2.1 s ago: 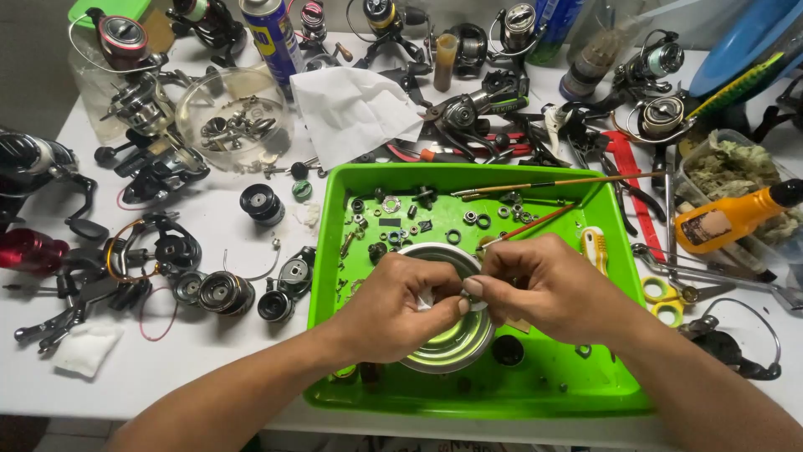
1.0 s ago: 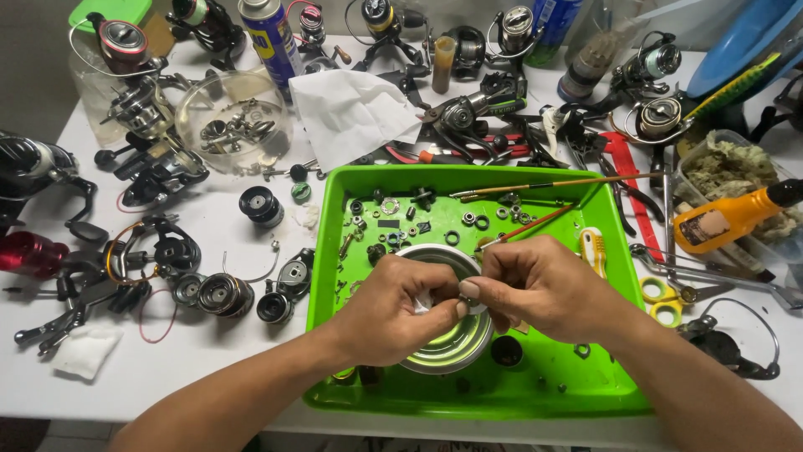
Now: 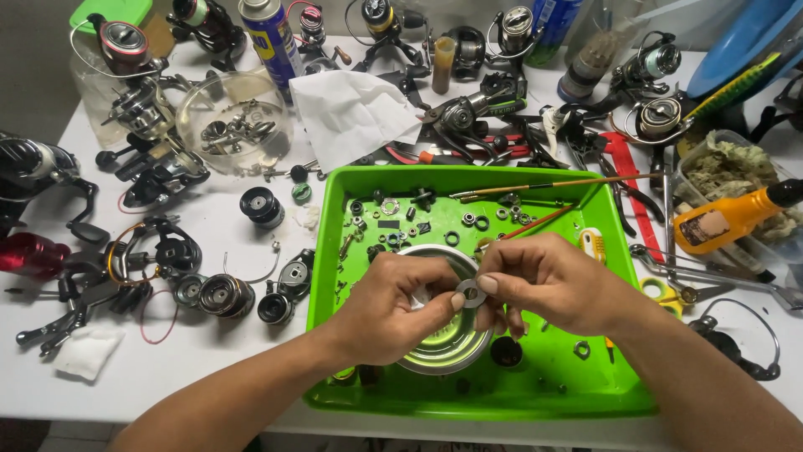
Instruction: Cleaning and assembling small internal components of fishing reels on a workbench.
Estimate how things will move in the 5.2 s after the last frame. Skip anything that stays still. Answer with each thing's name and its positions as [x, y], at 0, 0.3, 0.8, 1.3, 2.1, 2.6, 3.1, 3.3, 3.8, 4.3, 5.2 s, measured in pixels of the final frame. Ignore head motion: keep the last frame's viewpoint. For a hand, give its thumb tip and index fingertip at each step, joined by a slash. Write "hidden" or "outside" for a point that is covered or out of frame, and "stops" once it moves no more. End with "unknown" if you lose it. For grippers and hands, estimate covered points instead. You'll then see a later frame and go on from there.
small silver metal washer: [470, 293] [460, 268] [460, 275] [454, 264] [463, 284] [464, 284] [457, 274] [457, 273] [459, 281] [464, 288] [468, 295]
small dark sandpaper piece: hidden [479, 259] [478, 256] [477, 253] [468, 261] [462, 266] [482, 241] [458, 260] [457, 271] hidden hidden
small crumpled white tissue: [420, 296] [410, 281] [398, 331] [402, 272] [420, 298] [416, 296] [410, 285] [409, 285] hidden hidden hidden
left hand: [464, 293]/[468, 306] [452, 277]/[447, 289] [445, 281]/[461, 293] [447, 270]/[443, 289] [465, 287]/[460, 310] [467, 287]/[471, 309] [454, 279]/[458, 301] [454, 277]/[452, 301] [458, 285]/[454, 301] [459, 287]/[465, 302] [464, 293]/[470, 309]
right hand: [479, 286]/[478, 305] [493, 254]/[476, 254] [483, 288]/[467, 283] [483, 271]/[488, 263] [467, 275]/[474, 291] [470, 277]/[472, 286] [488, 257]/[479, 261] [479, 269]/[489, 293] [467, 282]/[473, 284] [476, 282]/[472, 292] [476, 288]/[471, 302]

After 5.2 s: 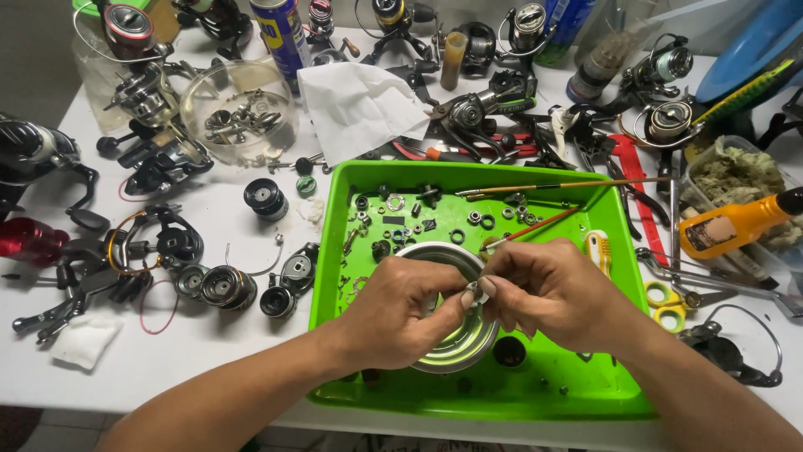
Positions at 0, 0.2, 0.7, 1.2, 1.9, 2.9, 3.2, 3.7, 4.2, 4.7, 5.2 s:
small silver metal washer: [477, 294] [477, 295] [476, 295] [477, 293] [473, 287] [474, 290] [473, 292] [475, 288] [468, 276] [474, 277] [479, 288]
left hand: [474, 292]/[479, 308] [474, 294]/[479, 310] [475, 292]/[475, 313] [476, 290]/[472, 310] [473, 284]/[470, 307] [468, 285]/[468, 309] [468, 287]/[468, 310] [468, 283]/[473, 304] [467, 272]/[465, 298] [469, 273]/[468, 301] [474, 282]/[472, 304]
right hand: [484, 287]/[479, 301] [483, 285]/[480, 299] [484, 286]/[482, 301] [483, 282]/[484, 300] [485, 278]/[484, 293] [483, 280]/[479, 293] [484, 281]/[474, 291] [486, 274]/[477, 284] [493, 267]/[481, 286] [485, 272]/[475, 284] [485, 284]/[473, 295]

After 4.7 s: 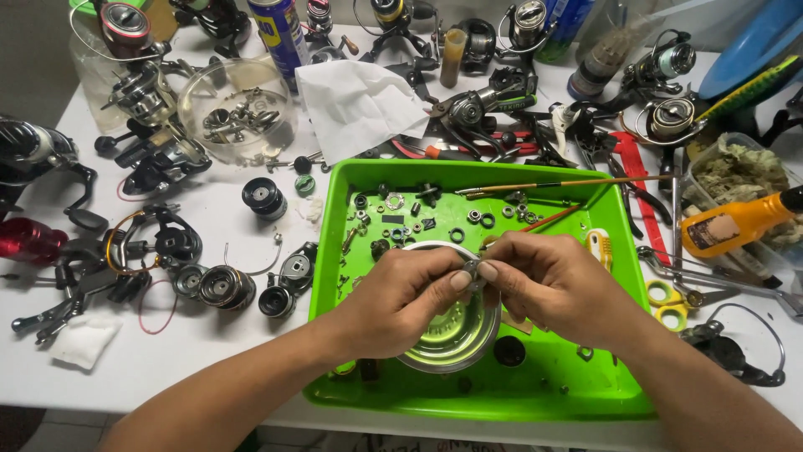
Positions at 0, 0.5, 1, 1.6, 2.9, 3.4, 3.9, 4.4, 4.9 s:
small silver metal washer: [473, 276] [478, 287] [479, 287] [474, 280] [477, 307] [476, 315] stops
left hand: [468, 272]/[467, 300] [473, 281]/[471, 304] [473, 281]/[475, 302] [468, 275]/[471, 296] [465, 300]/[462, 324] [467, 304]/[468, 330] stops
right hand: [484, 271]/[475, 283] [484, 283]/[472, 294] [490, 282]/[473, 297] [485, 293]/[476, 297] [484, 318]/[490, 323] [484, 324]/[492, 333] stops

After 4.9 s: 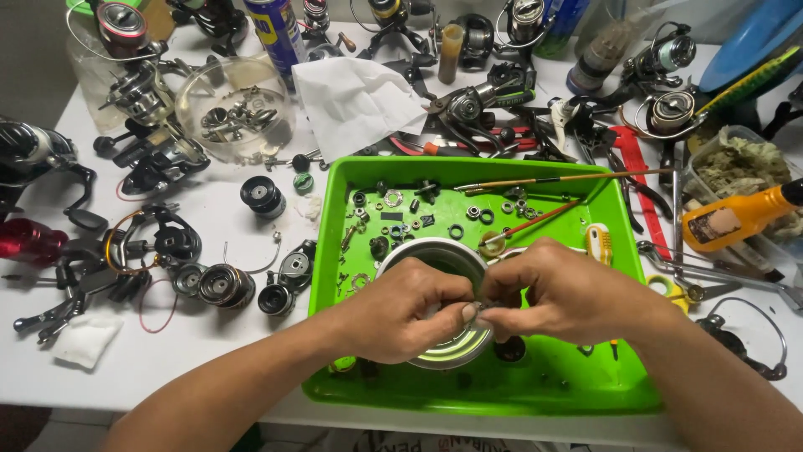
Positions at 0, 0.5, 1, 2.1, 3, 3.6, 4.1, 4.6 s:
small silver metal washer: [477, 311] [477, 315] [476, 310] [470, 259] [473, 277] [472, 287] [477, 286] [474, 294]
small crumpled white tissue: hidden hidden hidden [418, 278] [423, 292] [424, 294] hidden hidden
left hand: [468, 303]/[468, 328] [468, 305]/[468, 329] [470, 299]/[473, 326] [462, 272]/[463, 274] [467, 283]/[467, 295] [475, 287]/[478, 295] [470, 285]/[471, 294] [464, 293]/[471, 299]
right hand: [479, 321]/[486, 328] [484, 313]/[493, 317] [488, 306]/[488, 311] [480, 278]/[478, 282] [478, 267]/[477, 275] [485, 280]/[484, 293] [486, 280]/[492, 301] [481, 288]/[480, 305]

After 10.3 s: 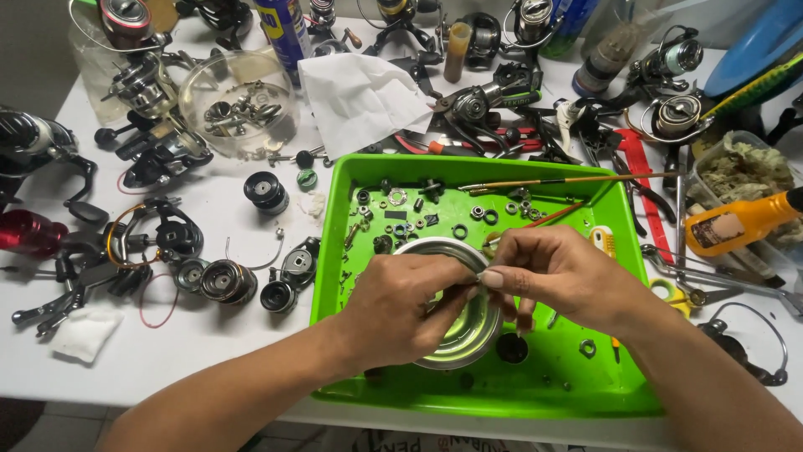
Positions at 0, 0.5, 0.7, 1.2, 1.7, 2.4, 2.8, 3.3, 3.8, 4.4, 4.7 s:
small silver metal washer: [479, 280] [480, 284] [477, 286] [481, 285] [484, 287] [466, 263] [469, 277] [474, 284] [480, 281] [474, 298] [464, 309]
small crumpled white tissue: hidden hidden hidden hidden hidden [407, 265] [417, 278] [423, 286] [423, 281] [429, 298] hidden
left hand: [474, 285]/[479, 288] [467, 287]/[467, 293] [466, 287]/[471, 293] [467, 288]/[467, 291] [468, 290]/[477, 295] [462, 257]/[463, 271] [469, 269]/[459, 289] [470, 279]/[465, 298] [472, 279]/[476, 293] [464, 289]/[472, 300] [455, 300]/[460, 318]
right hand: [488, 278]/[493, 289] [488, 286]/[484, 289] [487, 286]/[484, 286] [489, 286]/[483, 281] [490, 287]/[485, 280] [494, 272]/[492, 261] [482, 283]/[476, 279] [487, 293]/[475, 295] [496, 278]/[487, 297] [483, 294]/[480, 291] [478, 308]/[481, 309]

